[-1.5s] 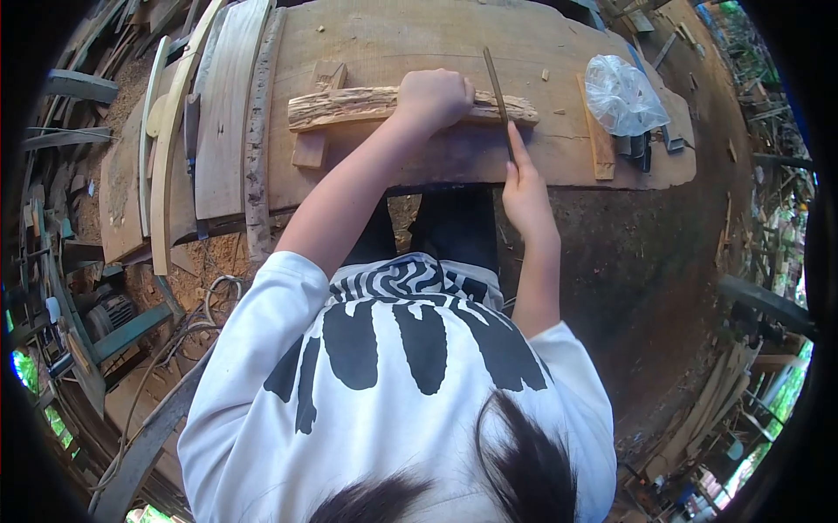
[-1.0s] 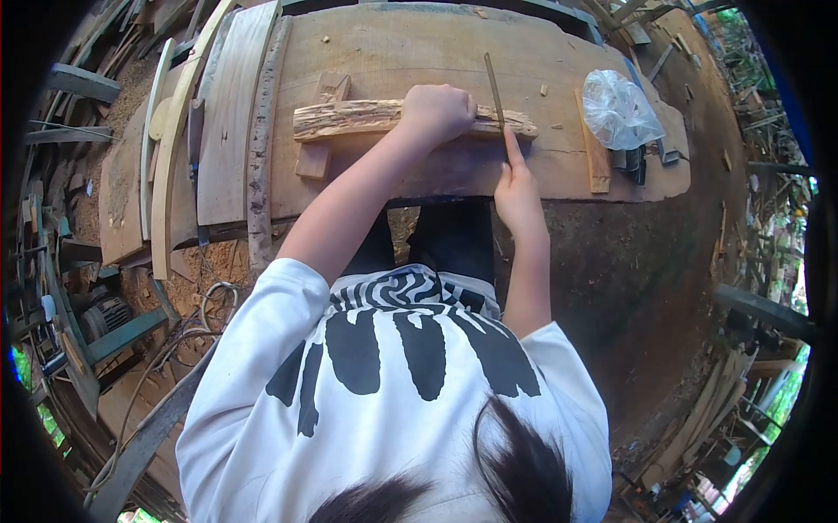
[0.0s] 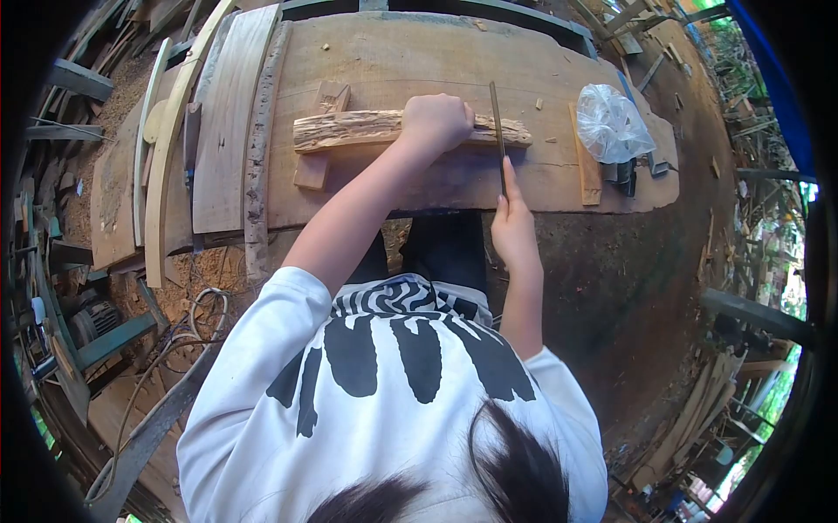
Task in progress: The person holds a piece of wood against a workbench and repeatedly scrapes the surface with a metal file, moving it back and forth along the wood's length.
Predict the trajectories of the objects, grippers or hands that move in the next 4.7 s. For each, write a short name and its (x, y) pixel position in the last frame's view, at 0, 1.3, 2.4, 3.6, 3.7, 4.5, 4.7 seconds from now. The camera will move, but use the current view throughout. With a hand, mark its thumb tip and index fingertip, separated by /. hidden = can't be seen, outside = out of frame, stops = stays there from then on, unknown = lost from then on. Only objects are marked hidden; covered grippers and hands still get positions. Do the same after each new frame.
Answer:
thin metal file blade: (500, 136) (542, 235) (569, 243) (547, 243) (509, 274) (522, 146) (506, 143)
left hand: (466, 107)/(449, 123) (447, 171)/(454, 168) (434, 268)/(422, 268) (444, 268)/(436, 262) (452, 268)/(445, 261) (484, 112)/(467, 116) (483, 111)/(468, 116)
right hand: (502, 195)/(510, 157) (512, 291)/(536, 273) (541, 253)/(536, 256) (536, 236)/(532, 240) (536, 242)/(532, 244) (522, 198)/(526, 188) (505, 197)/(508, 199)

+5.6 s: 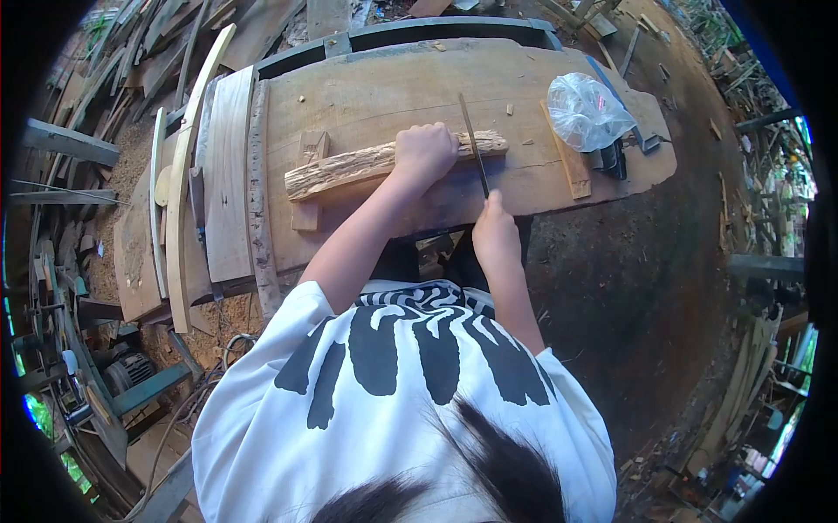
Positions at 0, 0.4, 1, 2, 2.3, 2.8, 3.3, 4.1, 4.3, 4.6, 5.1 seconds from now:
thin metal file blade: (475, 154) (473, 146) (481, 158) (476, 143) (494, 182) (479, 157) (473, 139) (475, 142) (483, 168) (480, 153) (492, 184)
right hand: (485, 205)/(491, 205) (486, 197)/(489, 194) (495, 208)/(499, 211) (488, 186)/(491, 189) (510, 233)/(514, 236) (494, 204)/(496, 205) (486, 185)/(488, 188) (489, 184)/(491, 185) (498, 217)/(501, 221) (494, 200)/(497, 204) (506, 234)/(509, 238)

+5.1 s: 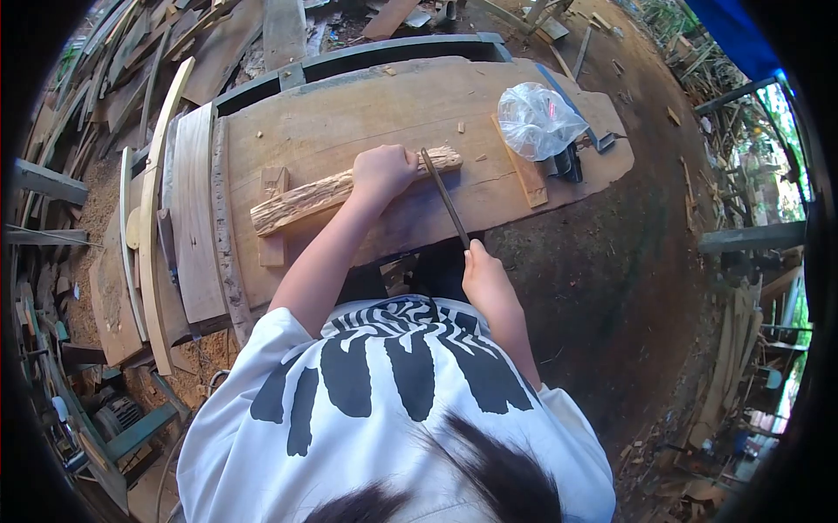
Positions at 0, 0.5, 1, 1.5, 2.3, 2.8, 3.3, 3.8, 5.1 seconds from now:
thin metal file blade: (448, 204) (425, 157) (426, 158) (451, 203) (447, 201) (442, 193) (420, 147) (432, 170) (445, 200)
right hand: (466, 251)/(470, 254) (439, 201)/(446, 205) (443, 202)/(446, 206) (469, 251)/(471, 256) (466, 250)/(471, 253) (461, 239)/(463, 240) (436, 188)/(437, 189) (451, 216)/(455, 219) (463, 247)/(465, 243)

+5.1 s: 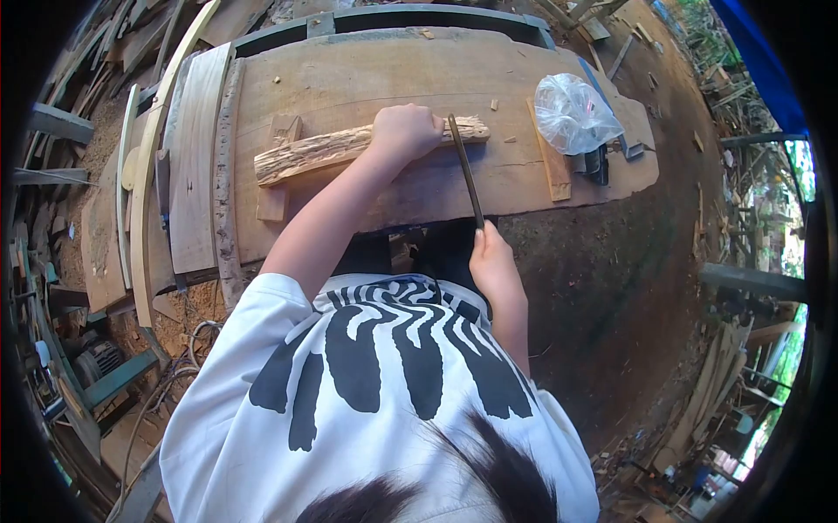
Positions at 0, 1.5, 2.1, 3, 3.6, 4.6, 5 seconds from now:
thin metal file blade: (467, 177) (470, 173) (474, 177) (462, 128) (470, 163) (452, 114) (464, 174)
right hand: (479, 230)/(481, 226) (481, 227)/(482, 228) (483, 231)/(480, 233) (470, 176)/(468, 182) (482, 217)/(481, 220) (461, 161)/(464, 166) (471, 229)/(473, 236)

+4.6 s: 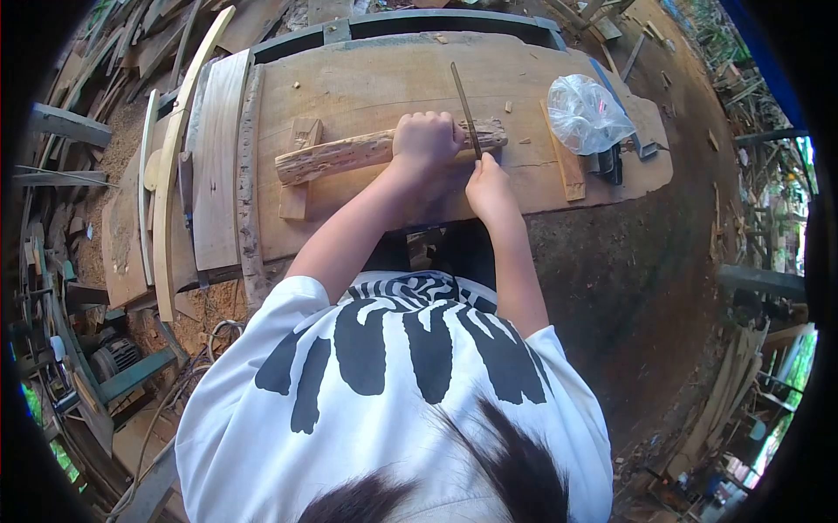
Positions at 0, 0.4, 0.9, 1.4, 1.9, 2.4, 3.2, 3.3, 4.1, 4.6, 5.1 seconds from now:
thin metal file blade: (467, 116) (480, 175) (475, 145) (467, 118) (475, 155) (484, 182) (477, 160) (469, 130) (466, 121) (481, 176) (478, 163)
right hand: (477, 162)/(479, 167) (488, 228)/(489, 235) (484, 195)/(485, 198) (476, 164)/(478, 167) (483, 207)/(484, 209) (493, 236)/(493, 239) (485, 216)/(487, 217) (477, 182)/(481, 183) (477, 170)/(479, 172) (487, 226)/(488, 226) (485, 213)/(488, 218)

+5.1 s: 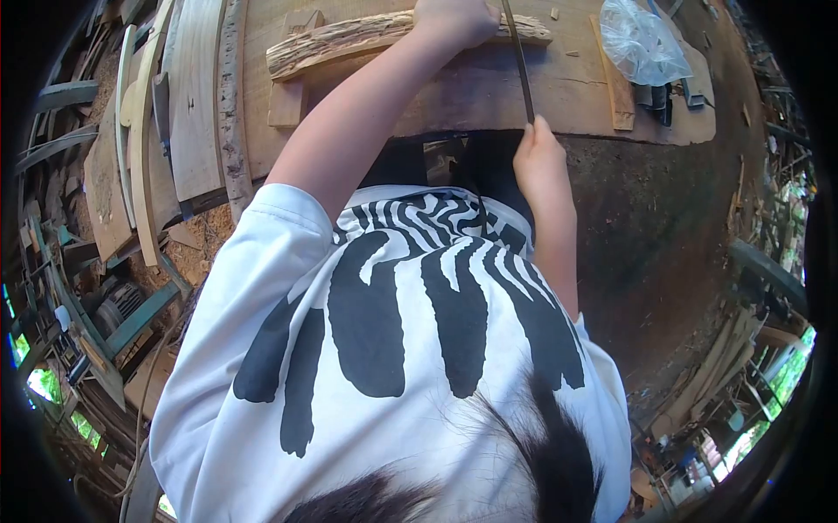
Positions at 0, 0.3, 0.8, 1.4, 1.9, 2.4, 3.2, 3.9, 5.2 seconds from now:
thin metal file blade: (521, 65) (520, 62) (522, 70) (514, 29) (517, 38) (525, 77) (519, 40) (517, 26) (530, 79)
right hand: (527, 126)/(528, 131) (528, 120)/(529, 126) (529, 133)/(528, 137) (526, 84)/(528, 91) (526, 92)/(526, 98) (532, 138)/(530, 141) (525, 97)/(524, 101) (526, 78)/(526, 85) (538, 137)/(535, 143)

